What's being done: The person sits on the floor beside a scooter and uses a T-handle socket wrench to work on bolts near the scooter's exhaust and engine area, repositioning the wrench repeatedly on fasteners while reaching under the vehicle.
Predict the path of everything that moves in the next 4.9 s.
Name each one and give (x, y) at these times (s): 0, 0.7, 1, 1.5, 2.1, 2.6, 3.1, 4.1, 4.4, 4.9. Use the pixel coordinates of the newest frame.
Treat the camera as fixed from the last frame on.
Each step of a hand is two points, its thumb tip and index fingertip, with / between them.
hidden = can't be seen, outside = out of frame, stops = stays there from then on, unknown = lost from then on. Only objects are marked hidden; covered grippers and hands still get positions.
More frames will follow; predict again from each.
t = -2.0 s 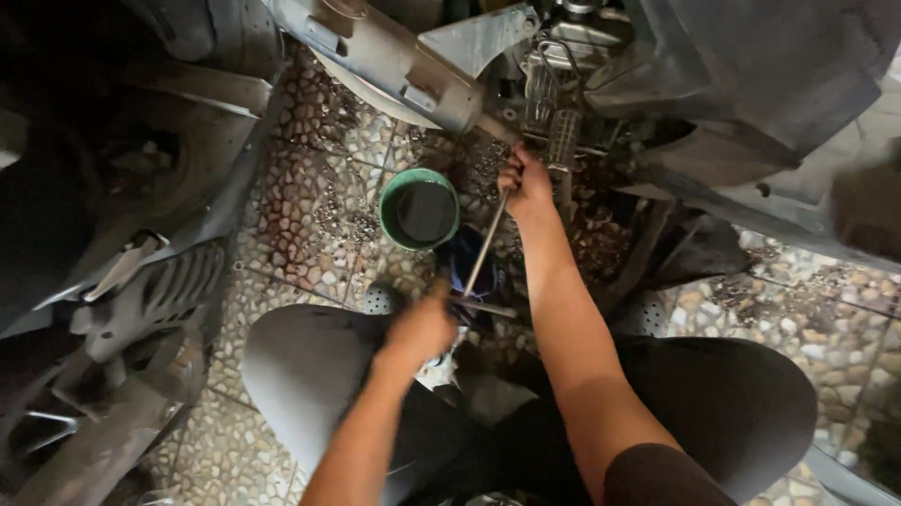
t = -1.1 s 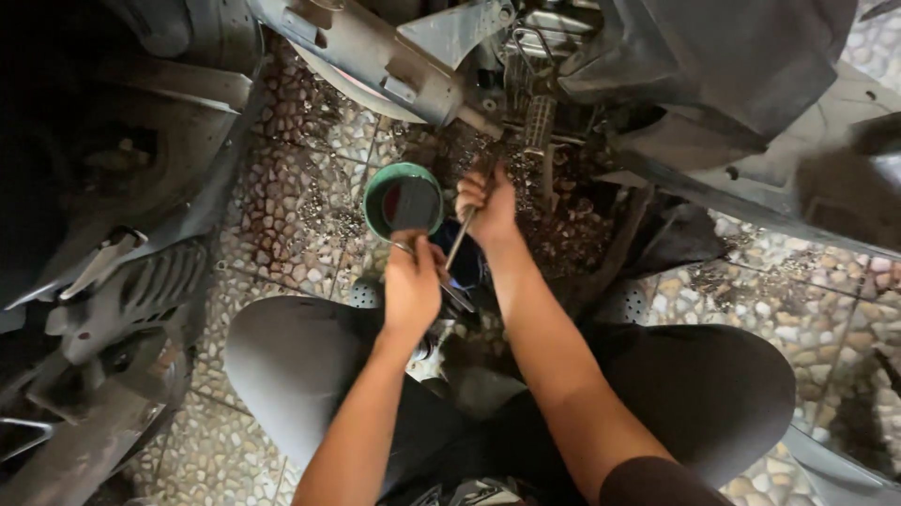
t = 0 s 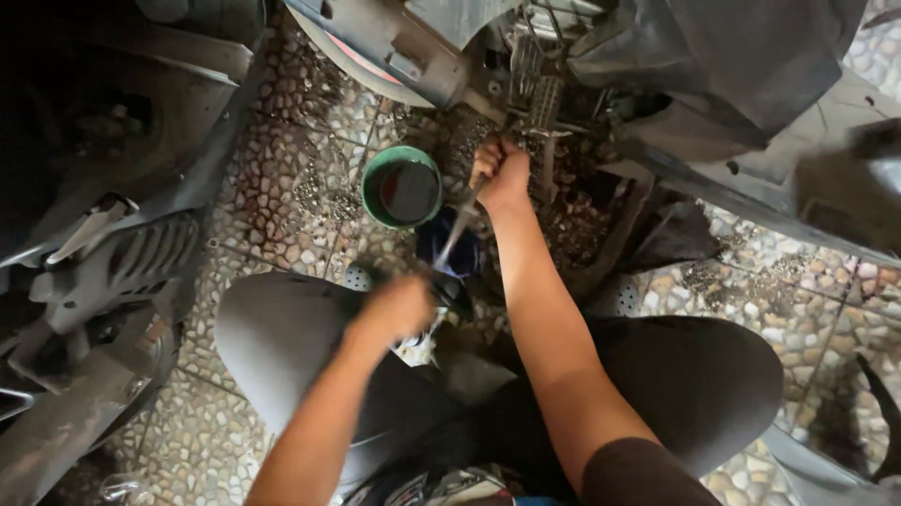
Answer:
metal T-handle socket wrench: (469, 205) (481, 192) (482, 197) (480, 196) (468, 214) (472, 218) (471, 192) (450, 176) (475, 164) (450, 150)
left hand: (432, 301)/(434, 286) (454, 272)/(478, 224) (461, 286)/(483, 274) (463, 269)/(457, 247) (447, 275)/(468, 282) (448, 283)/(445, 281) (454, 256)/(441, 225) (423, 220)/(446, 204) (426, 215)/(445, 199) (440, 189)/(444, 199)
right hand: (502, 135)/(504, 152) (503, 130)/(508, 148) (509, 132)/(513, 148) (503, 136)/(509, 152) (506, 147)/(494, 149) (506, 153)/(496, 158) (488, 161)/(496, 150) (443, 156)/(434, 149) (445, 119)/(448, 113) (469, 130)/(462, 125)

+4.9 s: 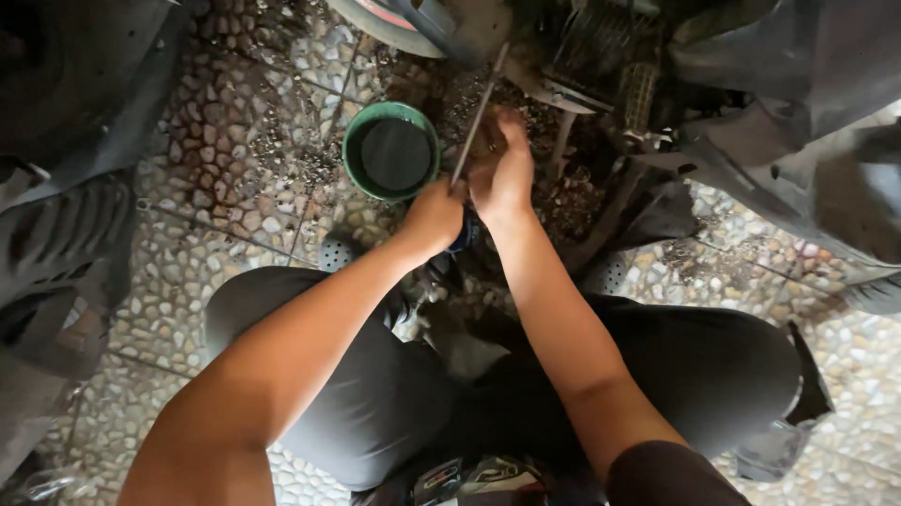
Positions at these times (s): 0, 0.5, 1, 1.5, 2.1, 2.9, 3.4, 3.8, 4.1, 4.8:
metal T-handle socket wrench: (472, 134) (458, 127) (459, 126) (451, 136) (458, 134) (456, 135) (455, 136) (453, 135) (453, 132) (451, 144)
left hand: (460, 180)/(458, 188) (453, 158)/(449, 172) (455, 162)/(451, 171) (449, 171)/(444, 181) (457, 169)/(454, 181) (453, 169)/(446, 183) (452, 171)/(447, 179) (451, 171)/(446, 182) (450, 169)/(446, 171) (448, 176)/(442, 185)
right hand: (506, 118)/(498, 111) (530, 102)/(523, 95) (529, 98)/(524, 99) (530, 101)/(530, 105) (541, 109)/(533, 92) (547, 108)/(541, 97) (542, 109)/(536, 94) (543, 111)/(529, 97) (541, 112)/(524, 99) (528, 103)/(522, 97)

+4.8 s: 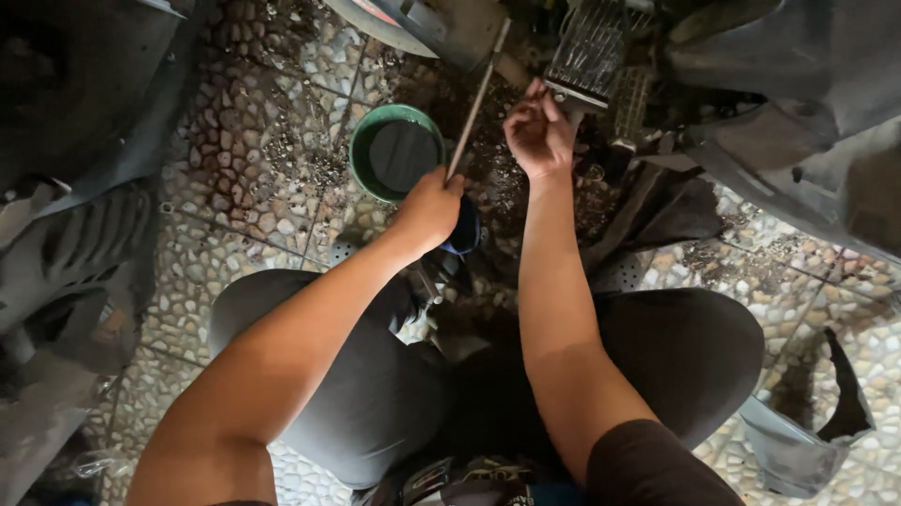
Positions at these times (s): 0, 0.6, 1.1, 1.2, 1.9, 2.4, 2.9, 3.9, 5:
metal T-handle socket wrench: (463, 139) (462, 139) (458, 138) (459, 137) (450, 145) (457, 148) (472, 170) (512, 188) (513, 188)
left hand: (460, 175)/(454, 182) (459, 175)/(453, 181) (462, 174)/(451, 180) (464, 175)/(452, 180) (458, 178)/(447, 181) (464, 180)/(448, 189) (463, 205)/(459, 211) (497, 267)/(490, 242) (521, 310)/(554, 270)
right hand: (551, 91)/(544, 84) (548, 90)/(542, 79) (546, 94)/(544, 94) (548, 95)/(546, 99) (549, 94)/(549, 98) (547, 100)/(547, 99) (516, 103)/(498, 104) (561, 96)/(555, 97) (559, 95)/(555, 92)

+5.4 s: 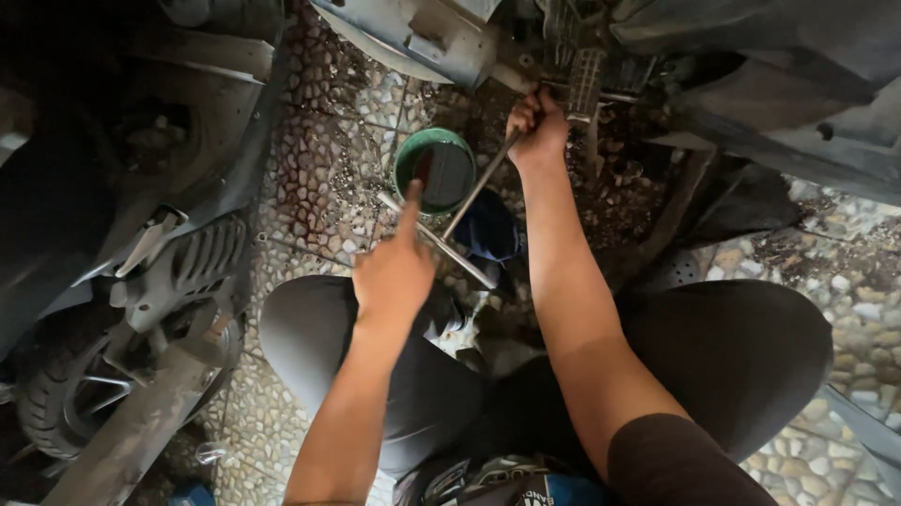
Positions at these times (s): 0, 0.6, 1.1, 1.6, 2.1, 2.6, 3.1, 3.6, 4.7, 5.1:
metal T-handle socket wrench: (489, 173) (495, 177) (484, 174) (491, 180) (498, 188) (494, 185) (512, 192) (506, 185) (483, 172) (502, 183)
left hand: (419, 244)/(411, 179) (507, 274)/(521, 263) (419, 246)/(401, 189) (487, 269)/(496, 242) (498, 305)/(503, 254) (441, 259)/(418, 211) (504, 299)/(517, 267) (476, 276)/(470, 266) (457, 260)/(468, 210) (510, 301)/(521, 267)
right hand: (548, 93)/(540, 92) (536, 101)/(531, 103) (536, 100)/(530, 117) (534, 104)/(528, 122) (533, 105)/(532, 114) (530, 108)/(525, 103) (556, 123)/(534, 118) (534, 115)/(526, 106) (525, 100)/(521, 98) (536, 103)/(524, 101)

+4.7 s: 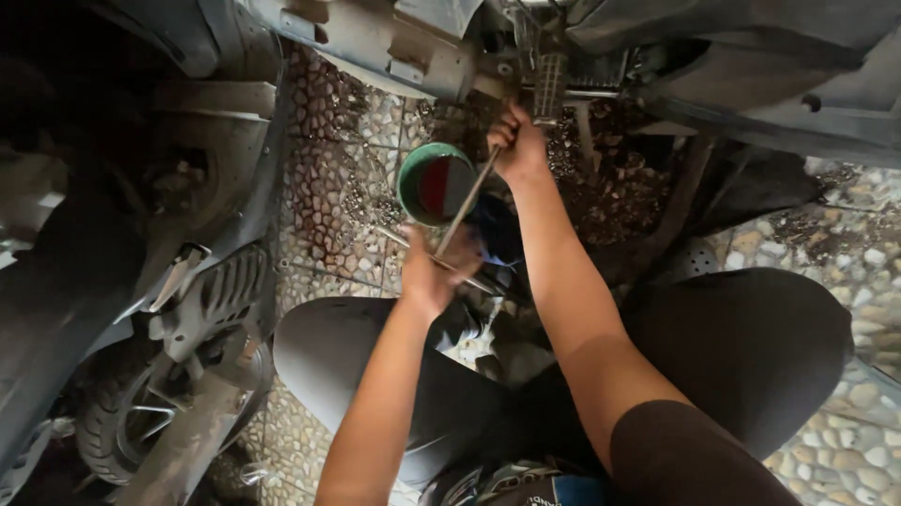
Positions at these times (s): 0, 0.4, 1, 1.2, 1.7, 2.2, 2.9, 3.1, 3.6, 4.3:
metal T-handle socket wrench: (480, 180) (495, 190) (486, 199) (487, 199) (485, 193) (492, 191) (499, 194) (485, 192) (486, 198) (503, 223)
left hand: (463, 268)/(467, 219) (508, 306)/(514, 272) (480, 288)/(409, 222) (462, 268)/(425, 233) (489, 285)/(490, 234) (499, 305)/(475, 236) (509, 314)/(484, 252) (479, 292)/(480, 246) (423, 253)/(476, 259) (461, 301)/(461, 260)
right hand: (515, 103)/(511, 102) (525, 105)/(513, 106) (513, 125)/(510, 138) (522, 119)/(518, 136) (519, 110)/(517, 110) (537, 104)/(530, 117) (531, 109)/(524, 111) (522, 107)/(521, 112) (524, 107)/(520, 106) (536, 125)/(534, 139)

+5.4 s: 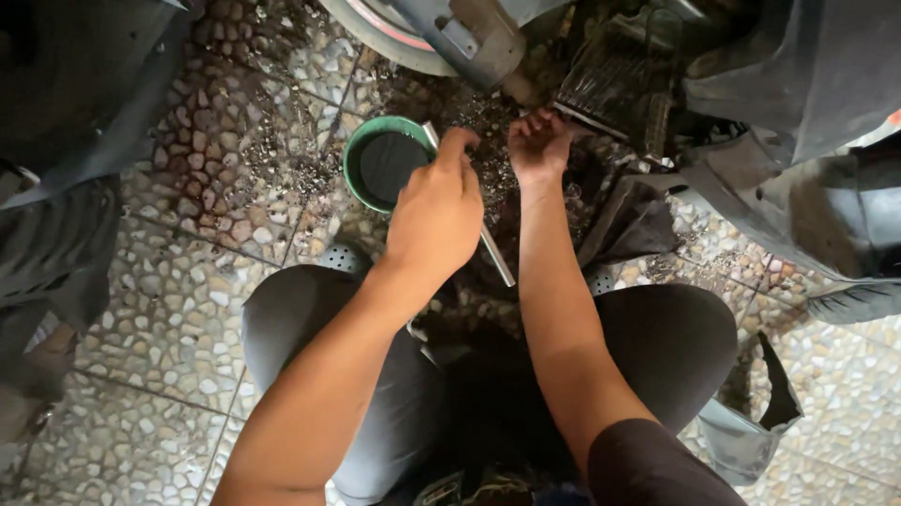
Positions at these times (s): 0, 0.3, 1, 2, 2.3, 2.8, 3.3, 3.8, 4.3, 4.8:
metal T-handle socket wrench: (472, 197) (470, 199) (474, 202) (470, 204) (471, 203) (471, 204) (471, 206) (466, 208) (469, 207) (493, 217)
left hand: (468, 161)/(472, 138) (470, 165)/(475, 140) (481, 171)/(482, 142) (477, 173)/(476, 145) (479, 177)/(479, 146) (478, 175)/(479, 146) (478, 179)/(481, 145) (475, 181)/(474, 147) (475, 181)/(476, 154) (485, 235)/(495, 205)
right hand: (555, 113)/(552, 115) (557, 105)/(552, 107) (565, 102)/(552, 104) (554, 102)/(546, 106) (546, 102)/(543, 109) (559, 99)/(544, 101) (547, 99)/(546, 98) (542, 120)/(542, 118) (494, 148)/(486, 145) (519, 142)/(518, 136)

